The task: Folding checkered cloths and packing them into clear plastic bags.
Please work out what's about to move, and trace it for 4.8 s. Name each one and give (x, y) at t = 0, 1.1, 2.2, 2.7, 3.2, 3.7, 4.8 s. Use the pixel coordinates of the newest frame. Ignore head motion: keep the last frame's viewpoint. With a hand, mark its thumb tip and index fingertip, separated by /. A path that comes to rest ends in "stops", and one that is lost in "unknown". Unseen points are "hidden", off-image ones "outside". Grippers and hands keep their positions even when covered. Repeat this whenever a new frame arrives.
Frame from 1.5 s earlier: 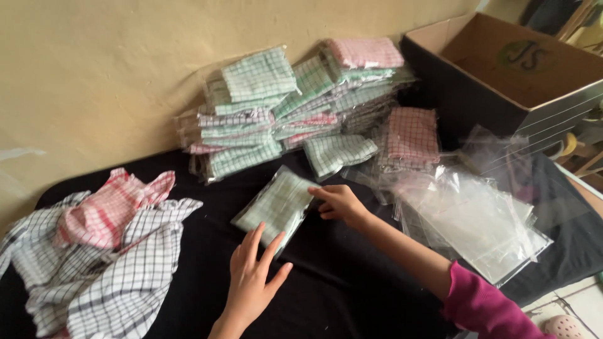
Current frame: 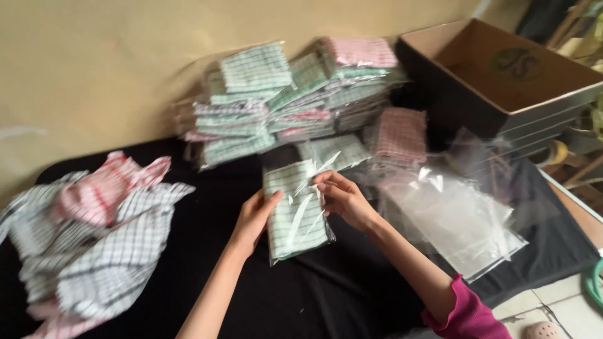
green checkered cloth in clear bag: (296, 208) (274, 232) (286, 255) (286, 258) (283, 260) stops
left hand: (281, 192)/(277, 187) (250, 222)/(248, 210) (248, 219)/(258, 222) (248, 221)/(253, 218) (245, 221)/(248, 217) stops
right hand: (318, 185)/(316, 179) (289, 232)/(290, 218) (304, 205)/(305, 208) (304, 209)/(308, 202) (304, 213)/(303, 206) (302, 212)/(301, 207) (302, 214)/(297, 206)

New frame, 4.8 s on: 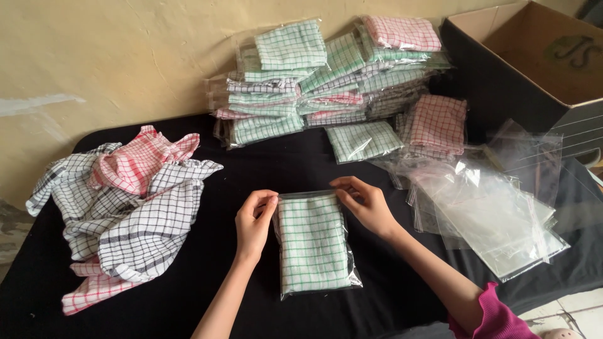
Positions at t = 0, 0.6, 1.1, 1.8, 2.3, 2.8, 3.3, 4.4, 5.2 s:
left hand: (278, 199)/(278, 196) (280, 199)/(278, 189) (281, 200)/(278, 191) (281, 201)/(279, 194) (279, 199)/(272, 191) (282, 203)/(283, 198) (274, 196)/(276, 194) (273, 197)/(266, 186) (272, 198)/(272, 185)
right hand: (337, 194)/(332, 186) (334, 197)/(329, 188) (338, 191)/(340, 184) (341, 188)/(339, 179) (337, 191)/(338, 175) (339, 191)/(343, 167) (337, 191)/(339, 182) (341, 193)/(335, 181) (342, 192)/(338, 186)

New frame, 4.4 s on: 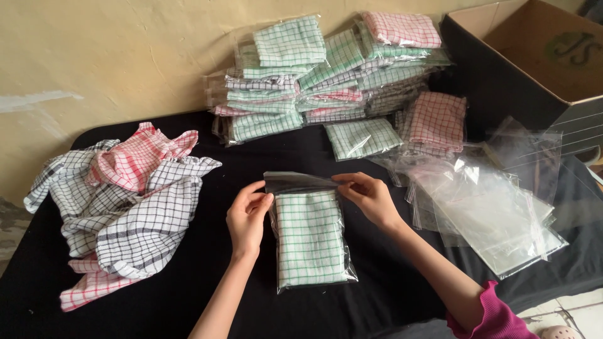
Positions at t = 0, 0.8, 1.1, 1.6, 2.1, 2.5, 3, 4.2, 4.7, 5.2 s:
green checkered cloth in clear bag: (310, 236) (311, 237) (312, 237) (309, 238) (367, 123) (366, 132) stops
red and white checkered cloth: (132, 160) (132, 160) (132, 160) (132, 160) (132, 160) (132, 160) (132, 160) (163, 146) (337, 227) (485, 296)
black and white checkered cloth: (181, 169) (181, 169) (181, 169) (181, 169) (181, 169) (181, 169) (180, 170) (234, 169) (257, 262) (292, 237)
left hand: (272, 196)/(265, 185) (271, 197)/(271, 183) (273, 196)/(274, 191) (267, 194)/(266, 186) (268, 195)/(269, 183) (258, 200)/(261, 191) (191, 182)/(183, 176) (259, 112)/(258, 109) (305, 217)/(310, 196) (304, 320)/(316, 288)
right hand: (340, 191)/(335, 180) (341, 191)/(337, 184) (340, 190)/(336, 185) (327, 205)/(324, 190) (392, 128)/(403, 124) (388, 145)/(405, 116) (324, 214)/(319, 190) (328, 215)/(328, 181) (402, 224)/(386, 212) (520, 193)/(510, 189)

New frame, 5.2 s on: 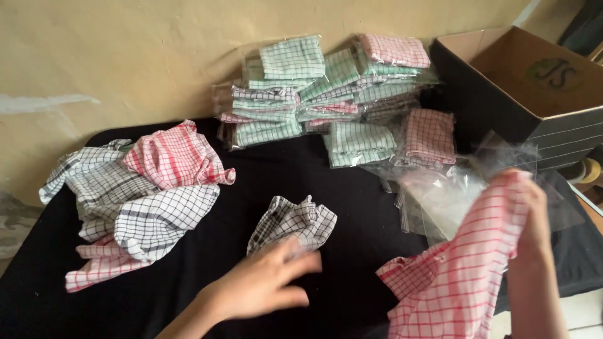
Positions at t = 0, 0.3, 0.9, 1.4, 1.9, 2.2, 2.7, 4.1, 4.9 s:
red and white checkered cloth: (462, 278) (428, 277) (412, 280) (382, 271) (373, 267) (374, 258) (360, 256) (294, 218) (293, 215)
black and white checkered cloth: (292, 226) (248, 194) (124, 182) stops
left hand: (300, 301)/(312, 273) (220, 197)/(221, 195) (259, 209)/(260, 194) (352, 240)/(332, 248) (283, 226)/(276, 211) (338, 323)/(324, 296) (251, 262)/(268, 236) (205, 294)/(207, 292) (194, 214)/(199, 220)
right hand: (493, 192)/(486, 189) (411, 206)/(405, 206) (374, 194)/(376, 195) (360, 180)/(361, 173) (385, 169)/(387, 160) (398, 157)/(397, 154) (411, 170)/(415, 164) (423, 255)/(403, 246) (381, 205)/(383, 194)

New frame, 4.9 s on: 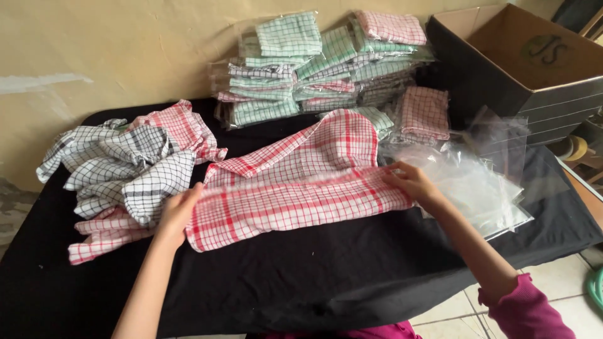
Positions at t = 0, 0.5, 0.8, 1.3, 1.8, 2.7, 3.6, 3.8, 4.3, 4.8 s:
red and white checkered cloth: (297, 188) (304, 198) (301, 206) (303, 202) (313, 204) (303, 206) (304, 224) (304, 224) (305, 219) (319, 201)
left hand: (201, 186)/(205, 194) (200, 247)/(191, 202) (199, 236)/(196, 208) (209, 209)/(210, 202) (248, 206)/(241, 189) (198, 165)/(211, 158) (190, 245)/(196, 245) (193, 219)/(188, 206) (199, 201)/(198, 195) (222, 181)/(220, 175)
right hand: (382, 178)/(384, 168) (401, 199)/(393, 177) (395, 207)/(385, 197) (393, 196)/(388, 183) (375, 183)/(371, 168) (387, 161)/(390, 156) (412, 215)/(403, 209) (406, 187)/(395, 181) (389, 188)/(383, 179) (402, 176)/(402, 155)

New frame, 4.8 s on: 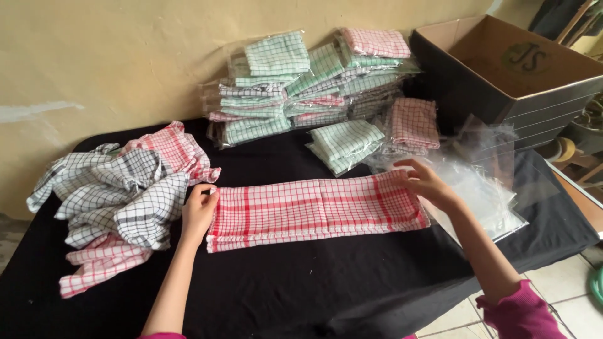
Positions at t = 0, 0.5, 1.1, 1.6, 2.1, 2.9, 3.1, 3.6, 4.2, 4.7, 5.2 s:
red and white checkered cloth: (316, 210) (300, 211) (286, 211) (291, 211) (280, 210) (261, 211) (266, 212) (282, 207) (262, 210) (264, 215) (263, 216)
left hand: (218, 195)/(215, 189) (219, 193)/(217, 188) (219, 193)/(216, 189) (218, 194)/(216, 189) (219, 193)/(216, 188) (219, 193)/(217, 188) (218, 192)/(215, 187) (223, 194)/(221, 188) (237, 194)/(237, 194) (236, 199)/(231, 190) (228, 196)/(232, 194)
right hand: (395, 181)/(394, 161) (350, 174)/(351, 152) (324, 218)/(322, 192) (355, 207)/(360, 182) (326, 185)/(336, 154) (285, 213)/(284, 190) (309, 203)/(316, 178) (318, 192)/(323, 162) (251, 247)/(243, 212) (292, 233)/(290, 202) (464, 181)/(474, 161)

